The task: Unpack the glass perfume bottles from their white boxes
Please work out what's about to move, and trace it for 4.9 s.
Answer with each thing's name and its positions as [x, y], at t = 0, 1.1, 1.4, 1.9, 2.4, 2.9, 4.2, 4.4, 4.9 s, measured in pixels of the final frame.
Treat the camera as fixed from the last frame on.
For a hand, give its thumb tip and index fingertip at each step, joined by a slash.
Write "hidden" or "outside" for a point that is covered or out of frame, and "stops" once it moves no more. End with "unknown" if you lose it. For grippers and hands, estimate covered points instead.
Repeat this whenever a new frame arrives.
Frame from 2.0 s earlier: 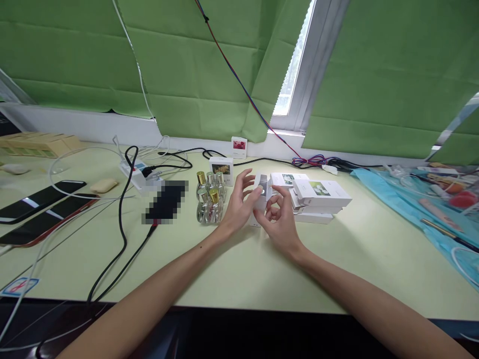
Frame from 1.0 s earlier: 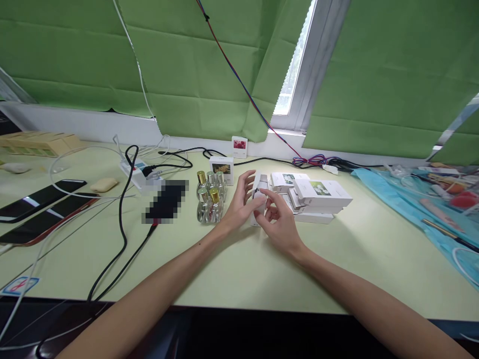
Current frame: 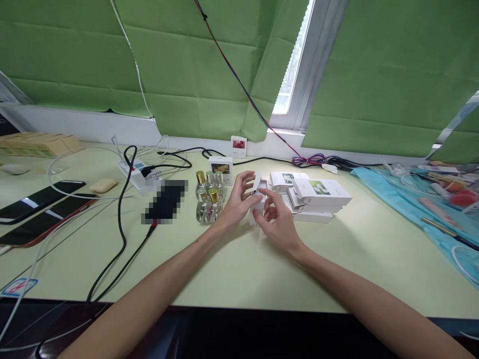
left hand: [261, 195]/[255, 175] [264, 195]/[258, 176] [264, 195]/[263, 179] [264, 198]/[265, 181] [267, 196]/[266, 182] [265, 196]/[264, 181] [260, 198]/[267, 183] [261, 199]/[270, 186] [269, 199]/[275, 186]
right hand: [256, 211]/[258, 191] [255, 213]/[258, 192] [255, 213]/[260, 192] [255, 213]/[260, 193] [255, 213]/[262, 194] [255, 214]/[261, 194] [254, 214]/[263, 195] [254, 214]/[264, 196] [258, 211]/[270, 191]

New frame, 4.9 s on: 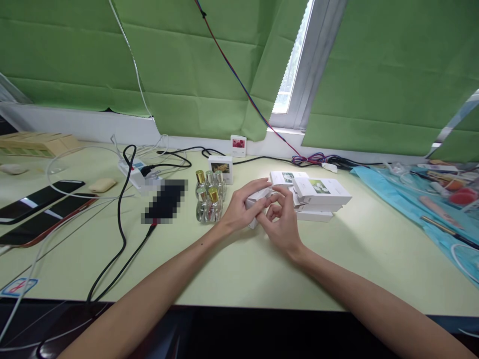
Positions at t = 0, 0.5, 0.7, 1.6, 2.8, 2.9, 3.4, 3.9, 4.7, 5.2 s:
left hand: [269, 198]/[275, 185] [267, 197]/[274, 185] [266, 196]/[273, 185] [265, 199]/[273, 186] [262, 198]/[270, 186] [261, 199]/[269, 186] [259, 202]/[268, 186] stops

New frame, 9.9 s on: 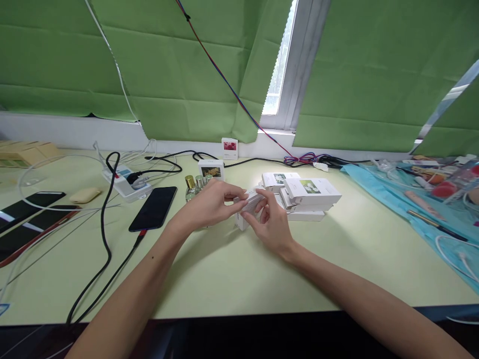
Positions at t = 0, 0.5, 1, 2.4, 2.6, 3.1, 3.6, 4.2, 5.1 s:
white perfume box with flower picture: [250, 206] [250, 206] [250, 206] [254, 202] [254, 201] [255, 200] [260, 197] stops
left hand: [247, 202]/[245, 209] [248, 202]/[242, 214] [246, 202]/[241, 213] [251, 200]/[251, 209] [250, 202]/[249, 212] [248, 203]/[249, 213] [256, 204]/[256, 204] [252, 201]/[257, 201] [253, 200]/[261, 200]
right hand: [245, 213]/[255, 193] [245, 213]/[255, 193] [245, 213]/[255, 193] [246, 210]/[258, 186] [247, 211]/[258, 186] [249, 211]/[258, 186] [254, 209]/[261, 185] [254, 209]/[263, 180] [252, 210]/[262, 186]

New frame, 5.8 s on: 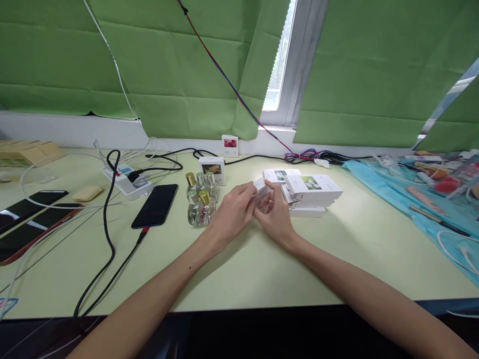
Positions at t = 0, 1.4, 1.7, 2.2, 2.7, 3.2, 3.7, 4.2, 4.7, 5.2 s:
white perfume box with flower picture: [260, 193] [258, 193] [255, 193] [253, 193] [250, 194] [246, 192] [238, 178] [234, 172] stops
left hand: [254, 198]/[258, 199] [255, 197]/[259, 198] [256, 197]/[252, 192] [263, 201]/[259, 190] [279, 227]/[274, 236] [265, 216]/[256, 231] [265, 216]/[256, 232] [266, 220]/[258, 233] [268, 222]/[259, 235] [270, 226]/[260, 239]
right hand: [253, 205]/[263, 183] [254, 204]/[261, 183] [252, 206]/[259, 180] [253, 205]/[260, 182] [254, 203]/[259, 186] [252, 194]/[252, 184] [247, 177]/[241, 170] [243, 171]/[238, 162] [243, 171]/[238, 160] [235, 177]/[235, 157]

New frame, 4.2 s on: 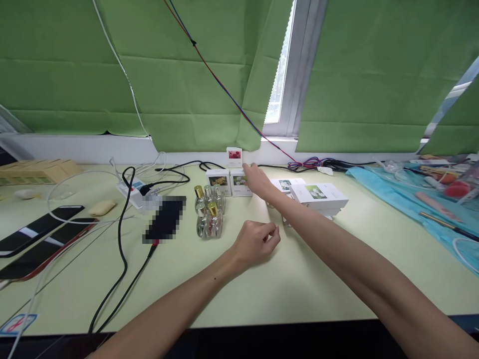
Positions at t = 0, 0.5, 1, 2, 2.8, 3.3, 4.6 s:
white perfume box with green picture: [319, 195] [319, 195] [319, 195] [319, 195] [312, 195] [288, 191] [249, 202]
left hand: [275, 230]/[267, 244] [276, 232]/[268, 245] [279, 236]/[269, 250] [281, 239]/[269, 249] [282, 239]/[268, 249] [273, 219]/[272, 225] [254, 208]/[250, 197]
right hand: [249, 181]/[244, 173] [249, 181]/[244, 171] [242, 187]/[242, 168] [280, 205]/[272, 180] [301, 209]/[289, 185] [275, 206]/[266, 178] [252, 219]/[237, 184]

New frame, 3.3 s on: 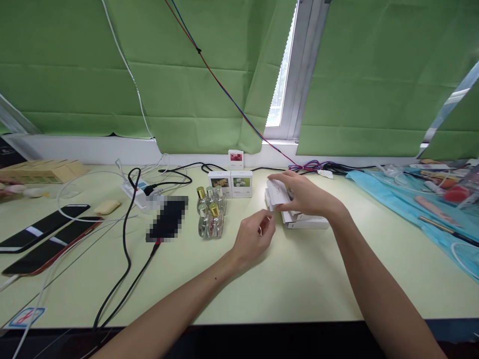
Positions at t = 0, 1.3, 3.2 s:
white perfume box with green picture: [288, 193] [250, 203] [249, 202]
left hand: [273, 221]/[272, 227] [254, 209]/[251, 199] [246, 200]/[238, 194]
right hand: [275, 207]/[266, 180] [253, 220]/[238, 186] [252, 213]/[245, 193]

